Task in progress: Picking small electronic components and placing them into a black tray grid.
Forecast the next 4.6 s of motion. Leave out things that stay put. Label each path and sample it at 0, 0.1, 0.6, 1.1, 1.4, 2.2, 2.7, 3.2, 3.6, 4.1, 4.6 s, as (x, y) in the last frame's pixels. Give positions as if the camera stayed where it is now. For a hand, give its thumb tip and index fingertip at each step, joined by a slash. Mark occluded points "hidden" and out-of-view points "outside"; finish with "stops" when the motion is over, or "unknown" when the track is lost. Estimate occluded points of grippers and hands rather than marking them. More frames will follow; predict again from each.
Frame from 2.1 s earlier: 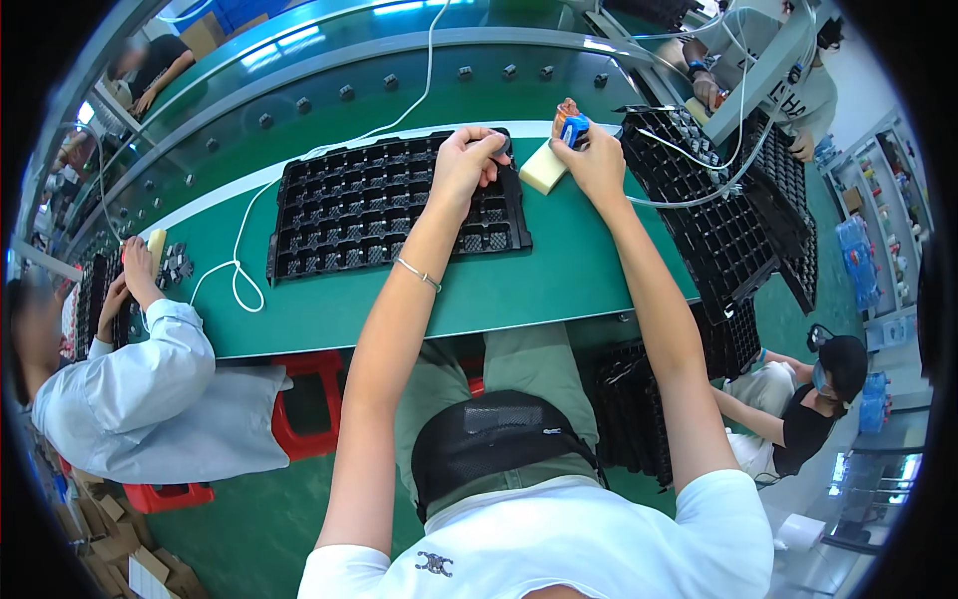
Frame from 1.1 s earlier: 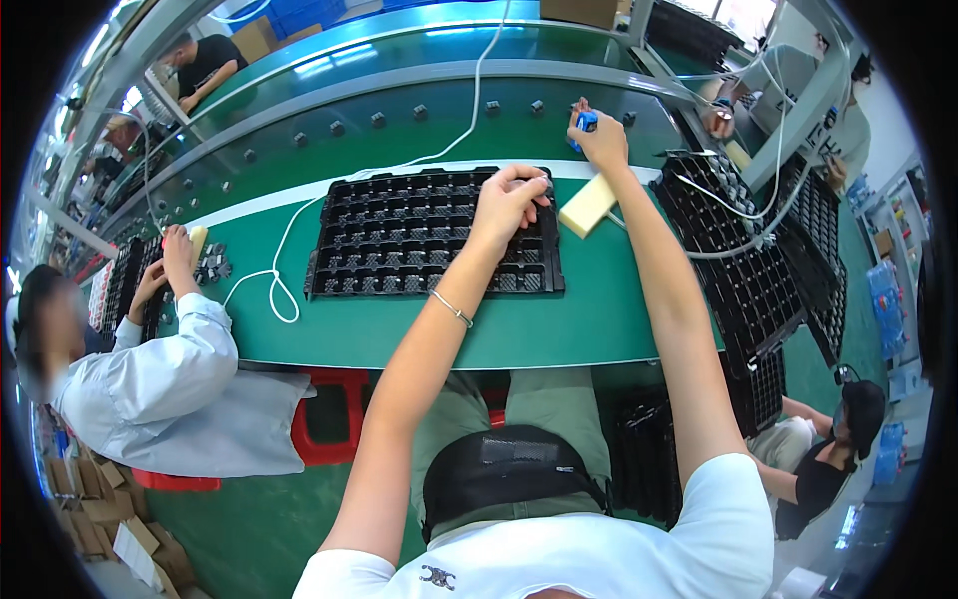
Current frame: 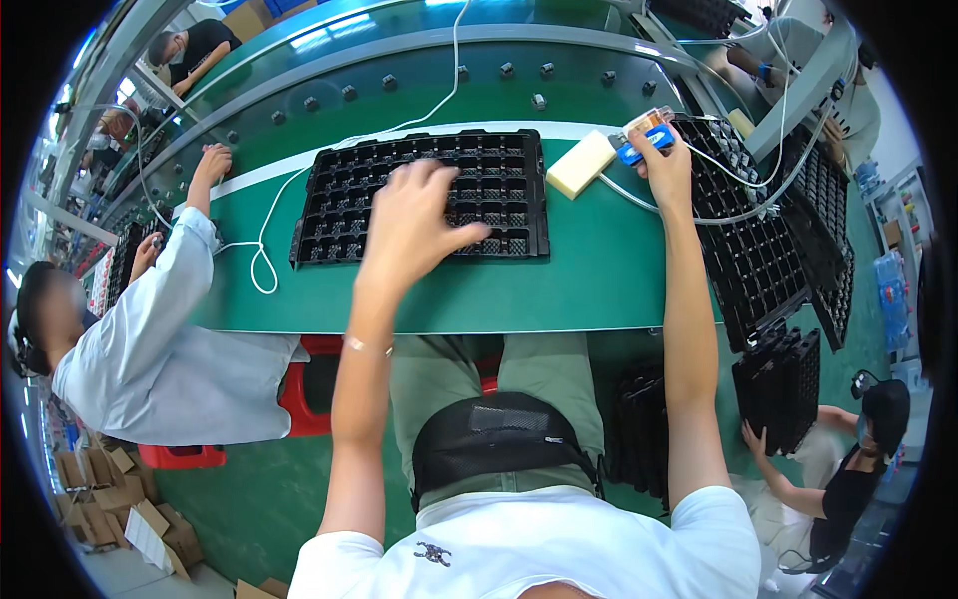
empty black grid tray: (425, 198) (428, 196) (449, 236) (412, 328) (352, 404) (544, 467) (638, 447) (705, 451) (733, 450) hidden hidden
blue and orange tester: (645, 138) (639, 138) (597, 138) (596, 133) (579, 83) (850, 268) (847, 545) (829, 555) (829, 552) (802, 388) (625, 125)
small grey plug component: (617, 141) (609, 148) hidden hidden hidden hidden (825, 513) hidden hidden hidden hidden
left hand: (481, 228)/(457, 175) (433, 258)/(415, 203) (435, 327)/(419, 279) (329, 493)/(296, 418) (283, 550)/(269, 489) (501, 536)/(515, 484) (614, 506)/(638, 483) (677, 497)/(696, 486) (714, 477)/(736, 466) (669, 411)/(691, 383) (571, 202)/(539, 173)
right hand: (630, 132)/(636, 132) (623, 135)/(635, 130) (581, 152)/(598, 137) (578, 144)/(594, 130) (562, 96)/(575, 83) (845, 257)/(841, 207) (849, 544)/(874, 502) (835, 544)/(850, 524) (832, 539)/(845, 521) (820, 377)/(807, 350) (610, 112)/(612, 118)

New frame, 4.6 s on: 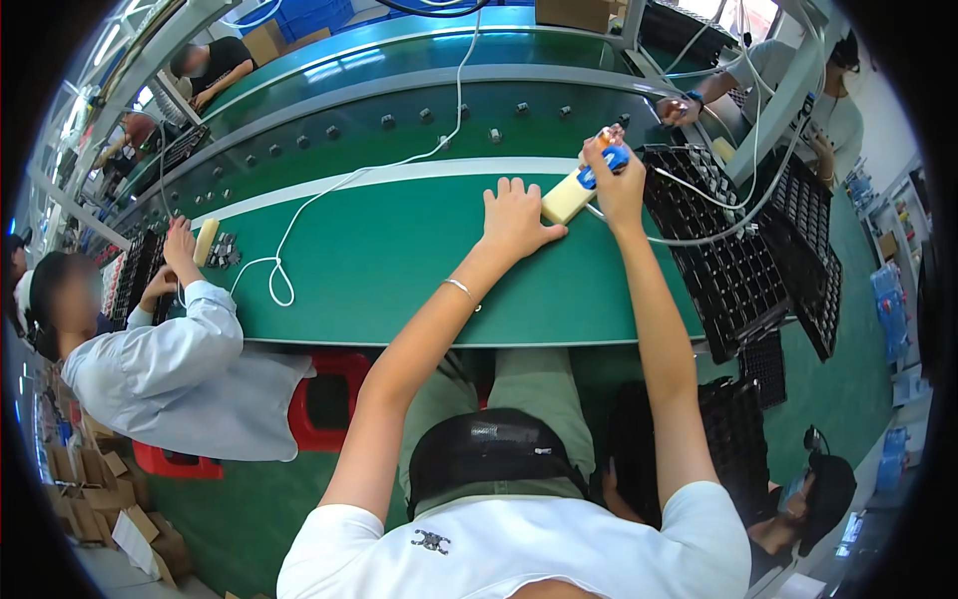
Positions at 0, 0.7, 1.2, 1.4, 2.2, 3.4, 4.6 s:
blue and orange tester: (605, 157) (591, 175) (584, 255) (607, 260) stops
black tray stack filled with components: hidden (806, 204) (806, 204) (806, 204) (799, 222) (811, 243) (755, 334)
left hand: (558, 231)/(528, 204) (559, 227)/(534, 207) (545, 203)/(529, 205) (539, 194)/(530, 192) (783, 224)/(761, 210) (802, 227)/(792, 223) (719, 343)/(728, 306)
right hand: (589, 146)/(592, 151) (576, 173)/(588, 160) (568, 272)/(593, 237) (613, 282)/(643, 237) (822, 258)/(822, 277) (831, 269)/(817, 274) (780, 385)/(769, 370)

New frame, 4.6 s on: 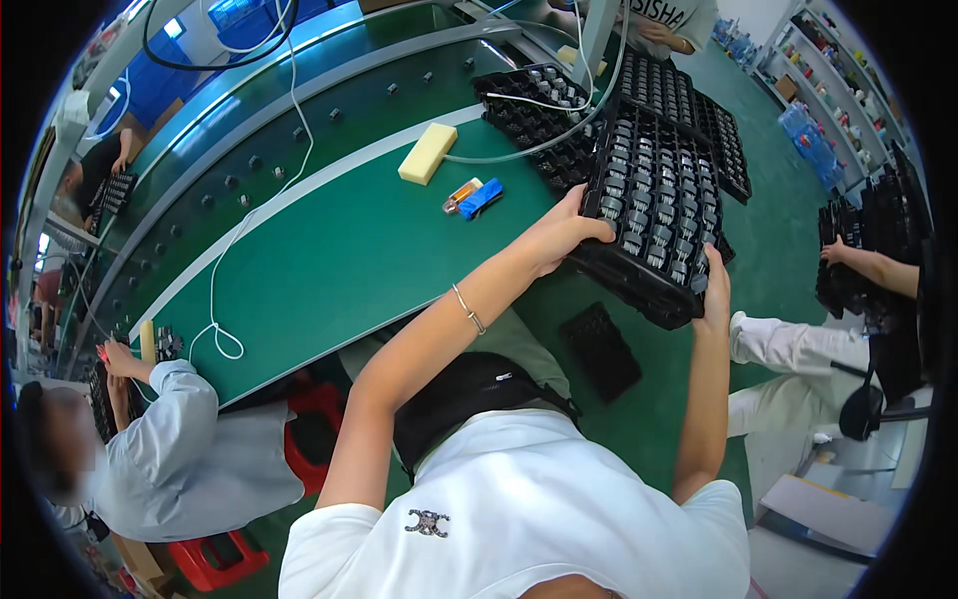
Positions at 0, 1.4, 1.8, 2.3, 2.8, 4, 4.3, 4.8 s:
black tray stack filled with components: (653, 207) (628, 217) (641, 211) (644, 219) (586, 213) (486, 217) (505, 216) (619, 200)
partly filled black grid tray: (542, 120) (542, 120) (542, 120) (542, 120) (542, 120) (759, 174) (761, 179) (779, 178)
left hand: (614, 230)/(611, 193) (594, 264)/(597, 250) (587, 243)/(589, 226) (553, 236)/(570, 220) (420, 212)/(447, 204) (392, 225)/(354, 229) (407, 216)/(385, 229) (582, 215)/(555, 173)
right hand: (708, 245)/(692, 237) (688, 126)/(702, 141) (716, 136)/(703, 149) (750, 157)/(733, 158) (670, 188)/(644, 168) (750, 222)/(755, 195) (765, 221)/(767, 195) (749, 217)/(748, 187)

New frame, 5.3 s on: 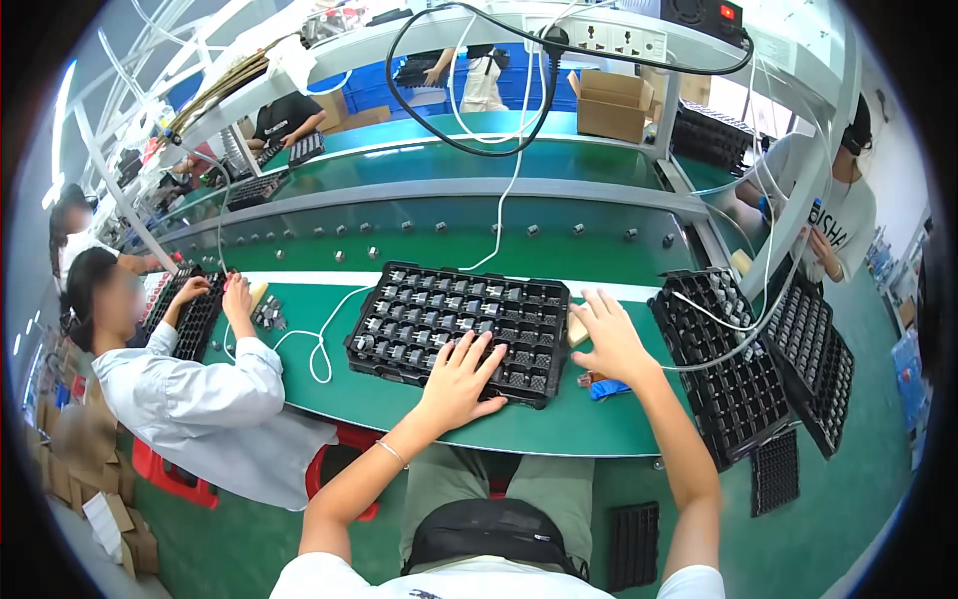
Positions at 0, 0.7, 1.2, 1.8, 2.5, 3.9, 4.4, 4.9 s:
left hand: (502, 398)/(502, 346) (503, 394)/(503, 341) (513, 400)/(504, 341) outside unknown
right hand: (578, 355)/(579, 306) (578, 335)/(580, 314) (610, 298)/(608, 276) (593, 310)/(595, 301) (600, 302)/(604, 298) (607, 296)/(609, 294) (614, 291)/(612, 283) (602, 371)/(605, 342)

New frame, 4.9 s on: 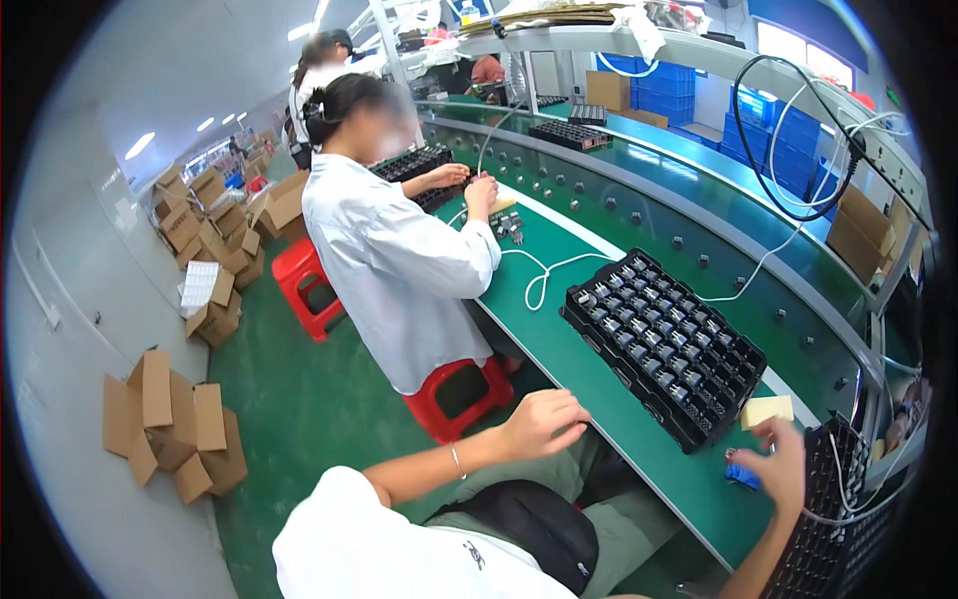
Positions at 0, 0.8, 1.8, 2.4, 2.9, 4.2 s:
blue and orange tester: (742, 470) (752, 445) (792, 409) (786, 413) (783, 407) (804, 406)
left hand: (582, 426)/(584, 418) (640, 415)/(646, 403) (617, 325)/(606, 317) (622, 326)/(606, 318) (606, 318)/(593, 310) (756, 340)/(758, 351)
right hand: (745, 458)/(763, 436) (748, 457)/(756, 436) (786, 398)/(800, 385) (780, 403)/(793, 389) (776, 399)/(792, 384) (793, 393)/(800, 381)

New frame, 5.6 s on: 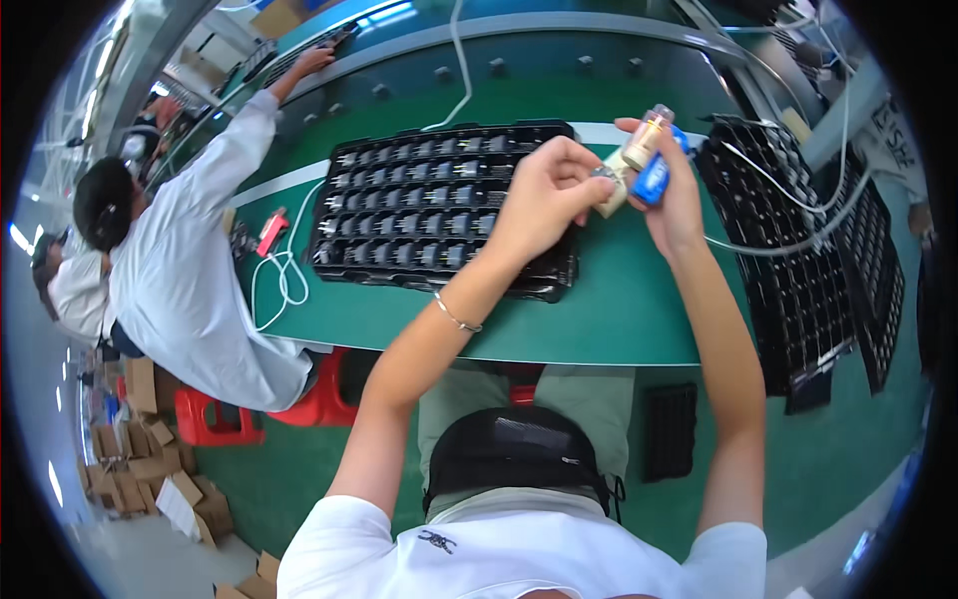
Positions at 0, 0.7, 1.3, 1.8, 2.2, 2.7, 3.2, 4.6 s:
pale yellow block with cable: (611, 195) (611, 195) (611, 195) (611, 195) (611, 195) (611, 195) (615, 183) (635, 182)
left hand: (610, 184)/(600, 174) (613, 174)/(587, 164) (600, 169)/(600, 179) (597, 276)/(578, 244) (574, 292)/(583, 248) (597, 256)/(589, 208) (619, 277)/(600, 222) (376, 190)/(347, 196)
right hand: (664, 128)/(624, 125) (632, 149)/(601, 145) (629, 164)/(649, 146) (631, 165)/(650, 144) (630, 165)/(649, 146) (625, 164)/(649, 143) (636, 158)/(658, 159) (646, 159)/(662, 139)

